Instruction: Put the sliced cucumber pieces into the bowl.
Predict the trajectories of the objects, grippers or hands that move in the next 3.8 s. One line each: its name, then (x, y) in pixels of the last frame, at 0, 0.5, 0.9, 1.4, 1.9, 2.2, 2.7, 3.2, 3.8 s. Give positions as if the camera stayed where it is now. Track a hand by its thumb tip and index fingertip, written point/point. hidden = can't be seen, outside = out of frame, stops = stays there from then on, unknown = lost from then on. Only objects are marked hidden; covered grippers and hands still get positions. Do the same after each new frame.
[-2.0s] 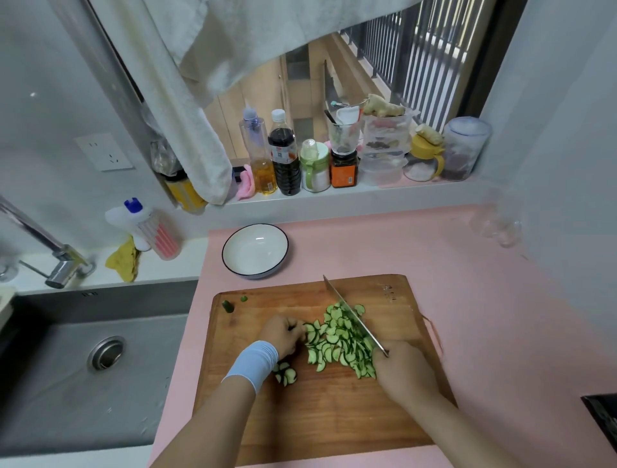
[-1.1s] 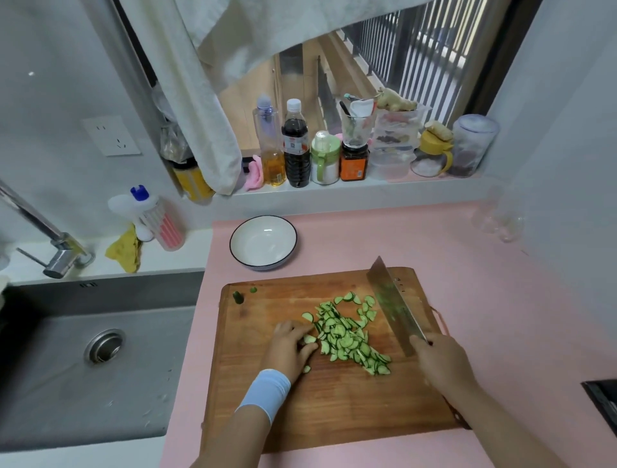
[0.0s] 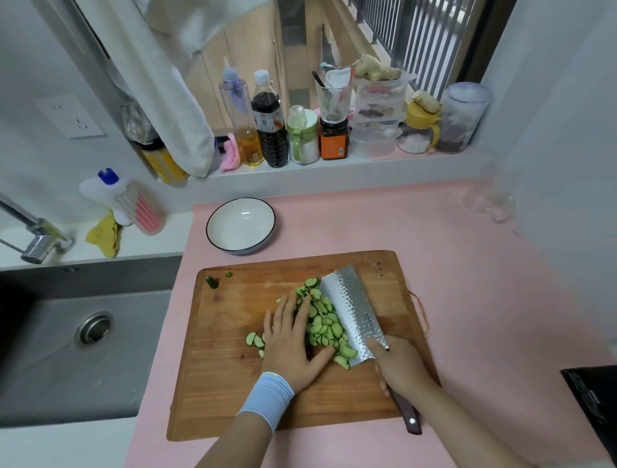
cleaver with dark handle: (357, 318) (343, 315) (334, 311) (341, 310) (345, 321) (335, 297) (274, 229) (266, 223) (266, 223)
pile of thin cucumber slices: (321, 323) (308, 323) (308, 323) (316, 324) (322, 333) (305, 316) (265, 230) (256, 240) (241, 237)
left hand: (337, 348)/(309, 298) (289, 278)/(276, 254) (268, 249)/(259, 240) (329, 320)/(324, 279) (327, 314)/(322, 289) (263, 269)/(269, 255) (259, 222)/(264, 203) (247, 217)/(251, 206) (228, 257)/(240, 241)
right hand: (370, 340)/(371, 358) (351, 338)/(353, 352) (344, 330)/(347, 345) (351, 327)/(360, 341) (354, 342)/(355, 358) (345, 316)/(345, 332) (273, 251)/(273, 260) (270, 243)/(265, 250) (270, 240)/(265, 249)

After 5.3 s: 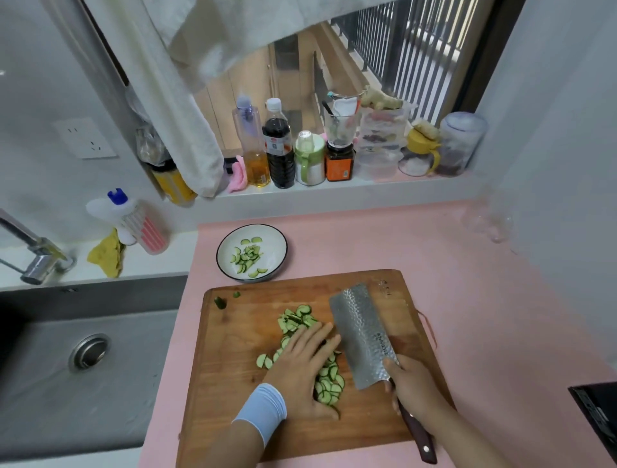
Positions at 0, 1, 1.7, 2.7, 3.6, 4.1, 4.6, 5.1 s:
cleaver with dark handle: (365, 340) (344, 330) (283, 244) (280, 246) (273, 251) (303, 259) (355, 330) (334, 339)
pile of thin cucumber slices: (248, 258) (248, 258) (267, 251) (254, 245) (251, 257) stops
left hand: (341, 415)/(336, 334) (340, 339)/(335, 303) (272, 246)/(277, 229) (265, 262)/(278, 247) (263, 245)/(268, 229) (259, 277)/(268, 269) (315, 334)/(303, 298) (325, 332)/(293, 293)
right hand: (387, 361)/(384, 378) (346, 355)/(342, 369) (281, 261)/(276, 271) (278, 263)/(270, 271) (278, 267)/(275, 275) (313, 276)/(306, 289) (380, 347)/(379, 367) (352, 351)/(354, 372)

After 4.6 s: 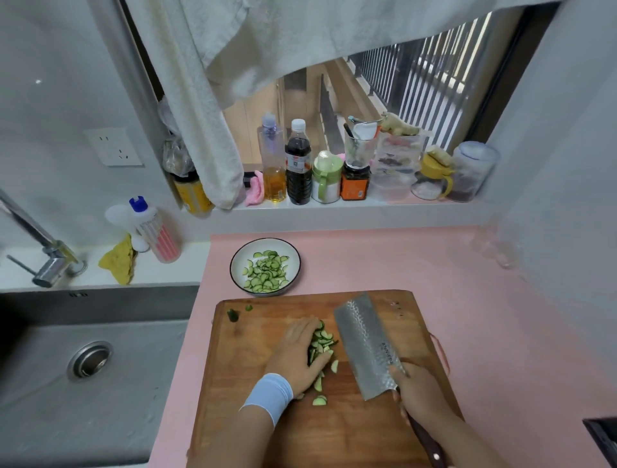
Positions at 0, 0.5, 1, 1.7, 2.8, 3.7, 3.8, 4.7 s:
cleaver with dark handle: (369, 350) (348, 358) (330, 341) (291, 263) (340, 332) (319, 378) (312, 379) (297, 283)
left hand: (330, 352)/(318, 315) (340, 351)/(308, 309) (326, 322)/(313, 290) (265, 257)/(269, 249) (313, 405)/(302, 333) (318, 371)/(284, 337) (316, 369)/(284, 337) (299, 284)/(292, 252)
right hand: (395, 368)/(394, 389) (366, 372)/(369, 393) (344, 350)/(342, 368) (305, 274)/(301, 284) (364, 345)/(361, 365) (323, 409)/(323, 420) (314, 412)/(315, 422) (299, 300)/(297, 310)

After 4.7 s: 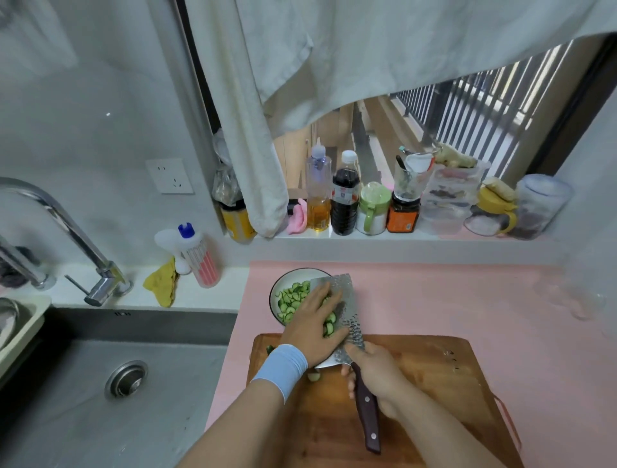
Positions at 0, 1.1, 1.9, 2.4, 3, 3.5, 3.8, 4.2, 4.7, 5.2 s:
cleaver with dark handle: (344, 324) (328, 296) (335, 306) (355, 366) (342, 406) (337, 336) (334, 307) (346, 308) (380, 360) (438, 403)
left hand: (346, 326)/(339, 289) (305, 299)/(313, 285) (284, 318)/(299, 300) (314, 365)/(319, 358) (327, 396)/(312, 358) (335, 335)/(331, 302) (314, 306)/(305, 280) (293, 309)/(296, 294) (290, 351)/(293, 337) (320, 396)/(336, 393)
right hand: (346, 345)/(343, 354) (337, 308)/(334, 313) (345, 321)/(342, 327) (374, 383)/(365, 398) (353, 428)/(349, 444) (347, 352)/(339, 362) (349, 320)/(343, 329) (363, 320)/(358, 332) (400, 381)/(393, 393) (463, 431)/(451, 443)

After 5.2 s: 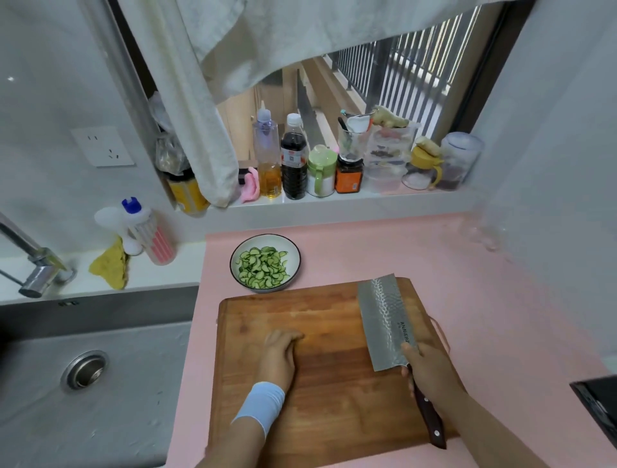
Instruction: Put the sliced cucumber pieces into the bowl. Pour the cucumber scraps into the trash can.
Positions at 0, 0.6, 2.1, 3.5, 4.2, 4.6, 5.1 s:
cleaver with dark handle: (387, 327) (385, 350) (326, 338) (273, 368) (467, 445) outside outside
dark green cucumber end scraps: hidden (295, 344) (316, 325) (261, 357) (451, 418) outside outside
left hand: (287, 344)/(302, 337) (292, 345)/(283, 325) (249, 328)/(240, 305) (210, 340)/(213, 316) (443, 395)/(452, 381) outside outside
right hand: (406, 344)/(398, 356) (398, 371)/(401, 380) (333, 360)/(334, 380) (283, 387)/(283, 400) outside outside outside

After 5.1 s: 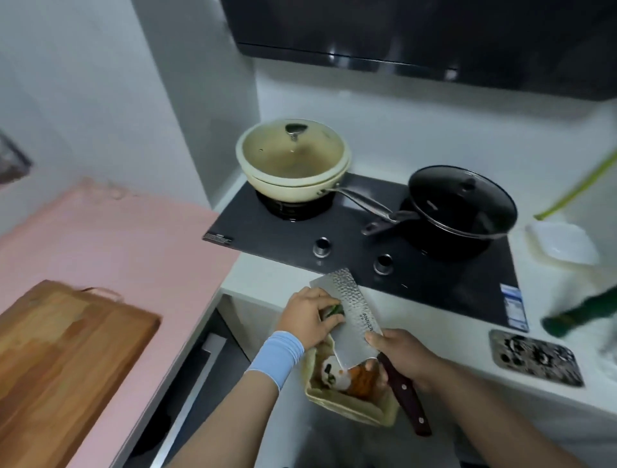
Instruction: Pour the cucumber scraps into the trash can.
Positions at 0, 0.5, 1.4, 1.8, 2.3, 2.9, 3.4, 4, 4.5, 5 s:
cleaver with dark handle: (352, 322) (415, 340) (409, 364) (414, 364) (398, 366) (377, 361) (391, 363) (382, 388) (374, 384) (296, 366)
left hand: (342, 316)/(339, 303) (373, 353)/(376, 340) (377, 372)/(381, 345) (360, 369)/(359, 366) (353, 397)/(343, 383) (331, 359)/(335, 355) (350, 370)/(343, 335) (362, 387)/(369, 364) (339, 381)/(334, 356) (237, 351)/(237, 358)
right hand: (366, 334)/(364, 350) (431, 353)/(431, 369) (429, 372)/(430, 390) (434, 374)/(434, 384) (424, 381)/(432, 401) (401, 369)/(414, 389) (415, 368)/(415, 386) (426, 416)/(407, 391) (421, 397)/(408, 399) (353, 375)/(344, 361)

